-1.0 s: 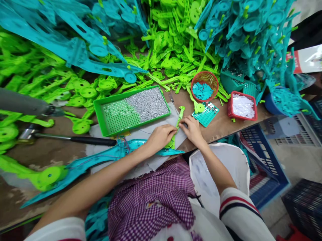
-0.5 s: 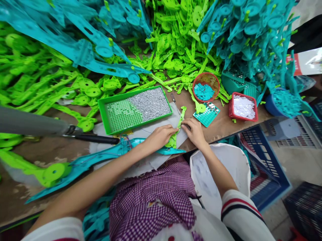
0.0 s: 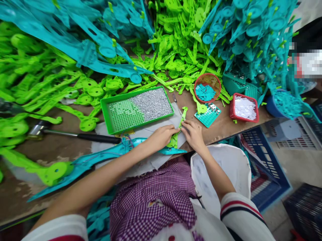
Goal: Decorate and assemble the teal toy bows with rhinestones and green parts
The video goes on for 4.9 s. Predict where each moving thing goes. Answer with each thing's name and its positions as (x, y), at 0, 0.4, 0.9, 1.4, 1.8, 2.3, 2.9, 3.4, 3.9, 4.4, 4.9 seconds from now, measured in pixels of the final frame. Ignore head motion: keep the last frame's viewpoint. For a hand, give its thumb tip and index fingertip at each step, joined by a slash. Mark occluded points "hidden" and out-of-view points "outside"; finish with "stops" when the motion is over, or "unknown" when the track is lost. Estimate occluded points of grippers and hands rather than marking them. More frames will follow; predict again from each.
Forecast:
teal bow body with wires: (125, 147) (125, 147) (125, 147) (125, 147) (125, 147) (125, 147) (125, 147) (125, 147) (122, 148) (115, 150) (127, 157)
left hand: (170, 133)/(181, 131) (167, 137)/(173, 134) (167, 142)/(175, 138) (169, 139)/(177, 138) (160, 145)/(171, 140) (160, 143)/(170, 141) (156, 151)/(165, 144) (152, 151)/(162, 146) (151, 149)/(160, 149) (147, 143)/(154, 145) (149, 141)/(155, 145)
right hand: (182, 127)/(180, 123) (180, 127)/(180, 125) (178, 128)/(180, 124) (177, 129)/(180, 124) (179, 129)/(180, 124) (178, 133)/(180, 124) (177, 135)/(180, 125) (177, 135)/(180, 125) (166, 147)/(161, 142) (163, 149)/(160, 146) (165, 150)/(158, 146)

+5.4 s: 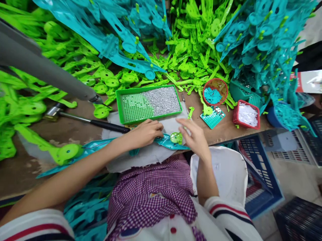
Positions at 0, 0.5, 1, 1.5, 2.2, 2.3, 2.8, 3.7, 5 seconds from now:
teal bow body with wires: (134, 151) (128, 138) (133, 140) stops
clear plastic blade: hidden hidden hidden hidden hidden hidden (161, 61) (211, 117) (192, 125)
left hand: (156, 134)/(163, 138) (162, 134)/(171, 132) (178, 139)/(180, 130) (178, 142)/(180, 132) (177, 142)/(179, 134) (177, 142)/(178, 134) (177, 139)/(179, 134) stops
right hand: (181, 128)/(173, 118) (195, 129)/(191, 126) (158, 102)/(154, 97) (150, 58)/(152, 56) unknown

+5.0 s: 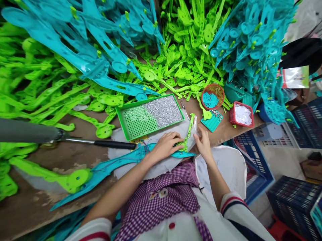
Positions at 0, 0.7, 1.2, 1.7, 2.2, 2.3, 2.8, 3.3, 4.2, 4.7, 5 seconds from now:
green limb piece with disc end: hidden hidden hidden hidden hidden hidden hidden hidden (181, 82) (201, 72) (201, 84)
left hand: (184, 147)/(185, 141) (184, 147)/(185, 141) (189, 141)/(187, 132) stops
right hand: (194, 135)/(198, 126) (192, 132)/(195, 124) (191, 132)/(194, 124) (194, 123)/(191, 116) (194, 123)/(191, 117) (194, 122)/(191, 117) (176, 96)/(174, 97) (171, 87)/(170, 85) (178, 85)/(179, 77) (206, 66)/(202, 65) (210, 79)/(205, 76)

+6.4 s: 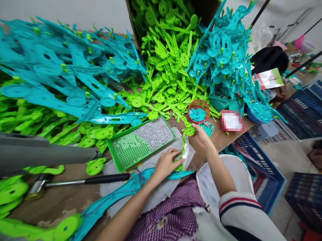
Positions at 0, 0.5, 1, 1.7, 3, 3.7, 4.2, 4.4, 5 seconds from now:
green limb piece with disc end: (190, 131) (148, 124) (148, 124) (148, 124) hidden hidden hidden hidden hidden
round orange basket of teal pieces: (199, 112) (198, 110) (210, 115) stops
bare teal bow body: (89, 112) (89, 112) (89, 112) (89, 112) (91, 115) (66, 122) (56, 142) stops
right hand: (190, 123)/(184, 126) (190, 119)/(190, 113) (207, 126)/(204, 123) (163, 100)/(166, 97) (129, 117)/(122, 105) (121, 111)/(123, 108) (114, 125)/(112, 125) (128, 124)/(128, 127) (87, 117)/(86, 117)

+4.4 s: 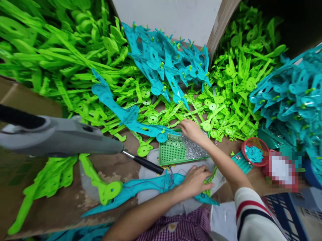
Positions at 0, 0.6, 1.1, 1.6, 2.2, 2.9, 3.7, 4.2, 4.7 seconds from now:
green limb cover with disc end: hidden hidden (213, 157) (215, 192) (218, 171) (214, 166) (214, 166) (216, 174) (215, 176)
left hand: (214, 187)/(214, 176) (214, 187)/(215, 177) (215, 180)/(215, 174) (217, 206)/(213, 188) (216, 178)/(216, 171) (213, 169)/(212, 165) (212, 168)/(212, 163) (212, 175)/(214, 173) (210, 177)/(211, 177)
right hand: (181, 125)/(179, 127) (158, 108)/(157, 107) (213, 148)/(212, 134) (222, 192)/(222, 179) (230, 165)/(229, 159) (223, 160)/(222, 156) (222, 156)/(220, 157) (226, 157)/(230, 148) (225, 157)/(222, 154)

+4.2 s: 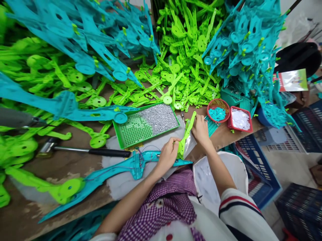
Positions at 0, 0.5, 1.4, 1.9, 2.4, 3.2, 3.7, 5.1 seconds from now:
green limb cover with disc end: (184, 141) (183, 142) (184, 145) (183, 146) (184, 147) (184, 145) (184, 144) (185, 128)
gray electric screwdriver: (15, 118) (15, 118) (15, 118) (15, 118) (15, 118) (15, 118) (15, 118) (127, 95)
left hand: (178, 142)/(181, 140) (176, 145)/(179, 144) (181, 149)/(180, 147) (184, 151)/(182, 144) (184, 149)/(181, 147) (182, 147)/(179, 147) (182, 146)/(181, 146) (181, 141)/(179, 141)
right hand: (193, 123)/(194, 115) (191, 124)/(189, 123) (189, 127)/(185, 123) (186, 128)/(187, 121) (187, 128)/(185, 120) (184, 154)/(189, 157) (184, 153)/(192, 158) (103, 104)/(114, 106)

